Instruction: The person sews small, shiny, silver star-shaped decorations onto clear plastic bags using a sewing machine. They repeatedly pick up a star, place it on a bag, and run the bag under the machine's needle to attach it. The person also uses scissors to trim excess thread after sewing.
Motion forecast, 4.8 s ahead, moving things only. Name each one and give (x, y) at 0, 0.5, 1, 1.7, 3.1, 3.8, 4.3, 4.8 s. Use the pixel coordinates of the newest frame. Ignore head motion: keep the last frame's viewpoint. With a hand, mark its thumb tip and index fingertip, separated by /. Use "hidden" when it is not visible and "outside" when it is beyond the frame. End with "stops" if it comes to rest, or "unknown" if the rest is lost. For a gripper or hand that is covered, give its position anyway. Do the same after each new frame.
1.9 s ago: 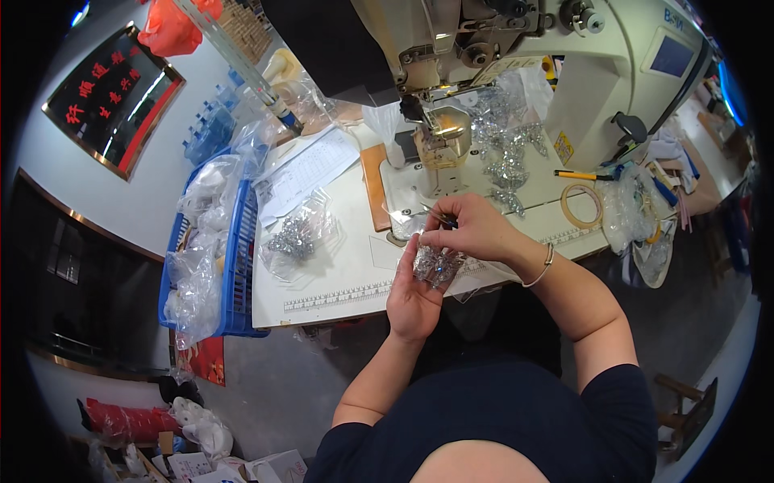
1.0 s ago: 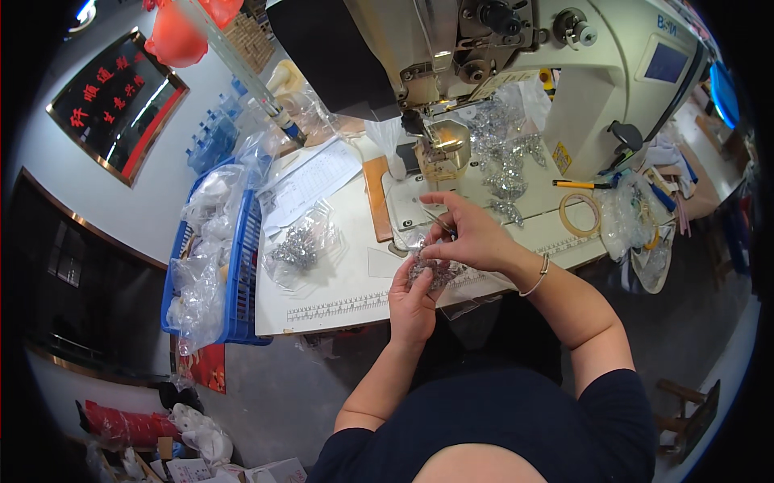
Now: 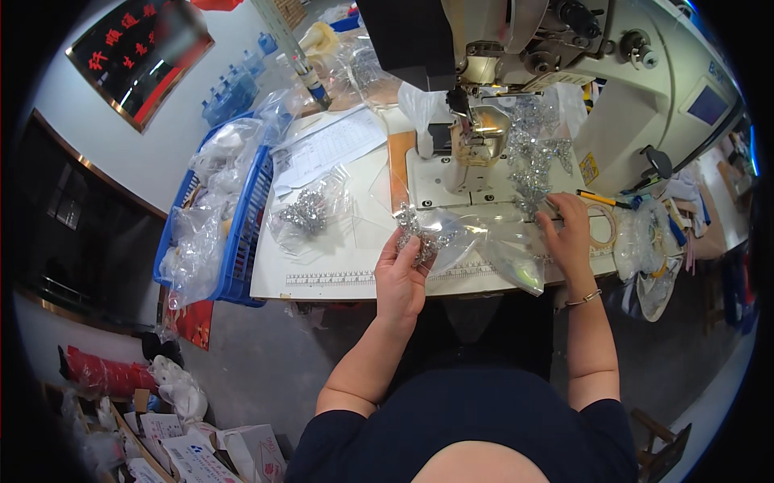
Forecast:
silver decoration on clear plastic piece: (417, 239) (423, 245) (449, 285) (465, 300) (476, 175) (466, 136) stops
thread snips: (550, 215) (559, 218) (571, 222) (571, 222) hidden hidden hidden hidden
left hand: (412, 241)/(406, 225) (423, 252)/(420, 232) (437, 278)/(443, 246) (454, 298)/(459, 270) (459, 176)/(460, 154) (448, 124)/(451, 118) stops
right hand: (543, 216)/(551, 197) (539, 220)/(544, 207) (494, 249)/(490, 224) (477, 294)/(483, 283) (494, 164)/(506, 175) (482, 122)/(483, 129) stops

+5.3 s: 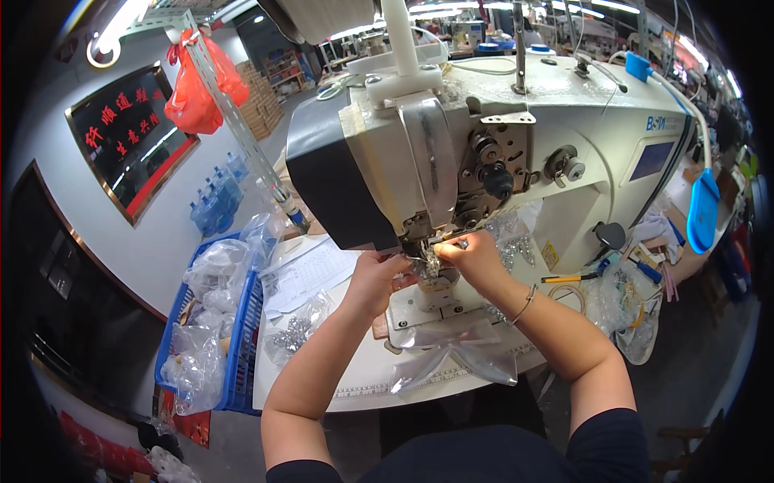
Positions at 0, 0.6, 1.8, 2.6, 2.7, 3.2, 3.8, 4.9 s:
silver decoration on clear plastic piece: (427, 264) (434, 333) (428, 376) (435, 384) (436, 385) (438, 393) (446, 407) (452, 416)
thread snips: hidden hidden (452, 368) (472, 382) (470, 385) (475, 386) (464, 392) hidden
left hand: (408, 258)/(415, 248) (420, 334)/(417, 322) (414, 375)/(411, 363) (437, 401)/(444, 400) (436, 403)/(445, 403) (429, 410)/(441, 410) (429, 424)/(441, 422) (434, 430)/(443, 433)
right hand: (440, 248)/(440, 252) (523, 300)/(525, 279) (459, 375)/(464, 360) (484, 392)/(486, 373) (482, 393)/(483, 376) stops

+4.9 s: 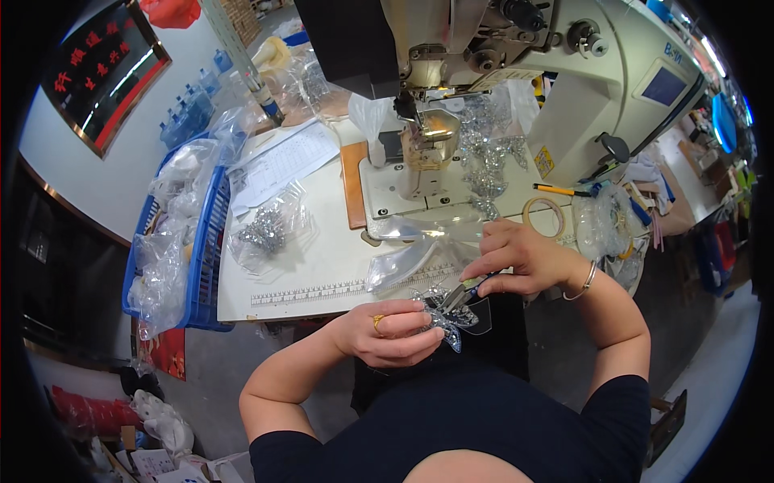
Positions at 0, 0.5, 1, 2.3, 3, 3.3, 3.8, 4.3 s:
silver decoration on clear plastic piece: (443, 318) (449, 316) (453, 321) (410, 258) (416, 264) (419, 270) (241, 239) (260, 224)
thread snips: hidden (469, 288) (470, 292) (525, 201) (486, 253) (485, 252) (497, 260) (558, 250)
left hand: (421, 335)/(432, 339) (425, 332)/(436, 341) (428, 338)/(437, 346) (395, 272)/(393, 251) (362, 257)/(389, 239) (341, 271)/(381, 241) (241, 254)/(220, 241) (277, 231)/(255, 209)

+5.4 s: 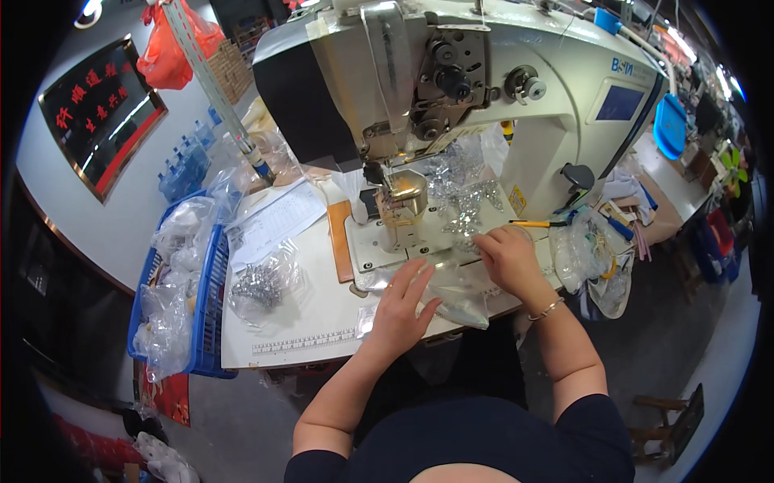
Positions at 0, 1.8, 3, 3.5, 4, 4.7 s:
silver star-shaped decoration: (469, 243) (471, 307) (439, 297) (424, 309) stops
clear plastic piece: (435, 287) (428, 291) (434, 317) (430, 325) stops
left hand: (438, 301)/(432, 273) (410, 291)/(405, 274) (424, 313)/(426, 307) (411, 311)/(406, 303) stops
right hand: (485, 256)/(480, 250) (473, 318)/(470, 308) (432, 311)/(434, 286) (429, 303)/(425, 291) stops

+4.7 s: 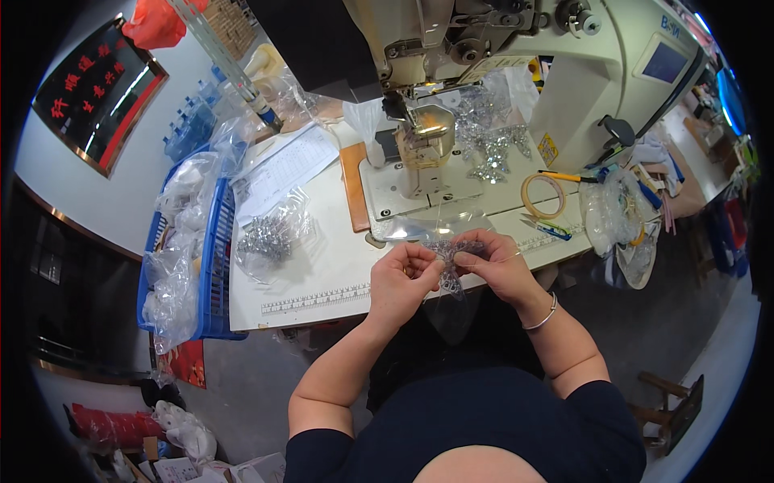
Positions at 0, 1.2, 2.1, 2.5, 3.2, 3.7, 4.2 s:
clear plastic piece: (451, 284) (457, 277) (461, 271) (455, 268) (453, 275) stops
left hand: (440, 263)/(433, 257) (447, 266)/(447, 259) (448, 277)/(450, 271) (447, 270)/(448, 261) (428, 266)/(448, 258) (451, 279)/(449, 262) (443, 281)/(436, 264)
right hand: (456, 256)/(451, 245) (461, 254)/(457, 243) (473, 237)/(464, 209) (463, 263)/(467, 252) (462, 260)/(460, 251) (459, 263)/(459, 254) (466, 251)/(451, 250)

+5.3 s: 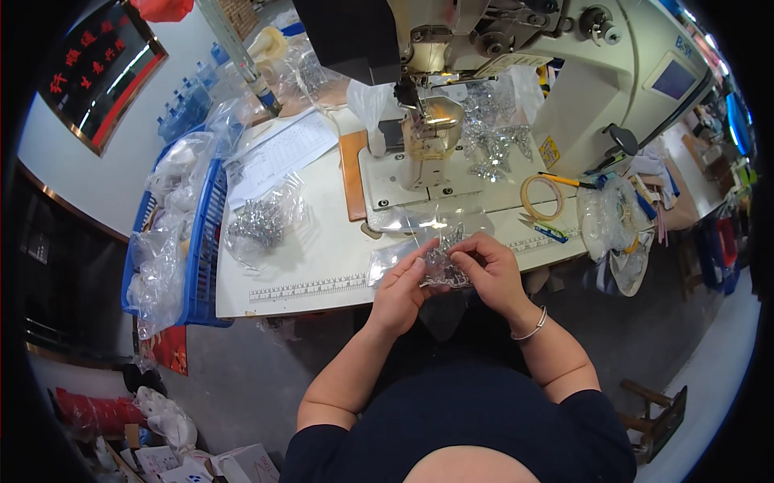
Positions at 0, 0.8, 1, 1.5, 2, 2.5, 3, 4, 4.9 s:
silver star-shaped decoration: (443, 262) (439, 259) (440, 260) (438, 261) (437, 261) (428, 264) (434, 268) (426, 264) (424, 265)
clear plastic piece: (443, 268) (440, 268) (441, 269) (440, 269) (445, 280) (435, 272) (438, 273) (424, 269) (422, 270)
left hand: (420, 259)/(436, 242) (419, 267)/(434, 246) (419, 268)/(434, 248) (417, 270)/(434, 250) (430, 273)/(426, 249) (420, 273)/(412, 251) (433, 275)/(423, 247) (428, 271)/(425, 240) (431, 275)/(438, 249)
right hand: (457, 258)/(454, 253) (449, 259)/(449, 253) (449, 260)/(450, 254) (447, 261)/(449, 253) (443, 270)/(447, 247) (441, 250)/(435, 248) (439, 257)/(448, 257) stops

